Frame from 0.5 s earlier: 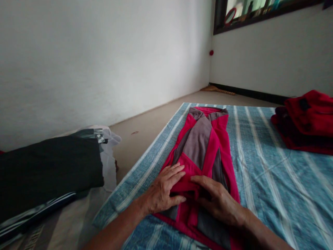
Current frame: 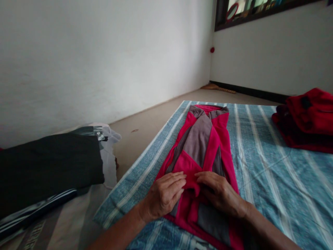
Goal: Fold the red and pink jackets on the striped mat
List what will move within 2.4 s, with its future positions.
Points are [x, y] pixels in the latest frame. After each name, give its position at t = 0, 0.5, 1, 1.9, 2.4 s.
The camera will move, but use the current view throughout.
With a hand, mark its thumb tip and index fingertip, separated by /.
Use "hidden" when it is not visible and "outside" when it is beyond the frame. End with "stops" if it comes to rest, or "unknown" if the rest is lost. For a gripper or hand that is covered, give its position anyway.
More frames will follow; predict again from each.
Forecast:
left hand: [182, 188]/[190, 184] [182, 193]/[190, 185] [183, 196]/[190, 185] [186, 181]/[191, 167] [185, 181]/[191, 167]
right hand: [201, 188]/[195, 186] [199, 193]/[192, 188] [196, 200]/[191, 201] [188, 206]/[190, 198] [189, 206]/[188, 194]

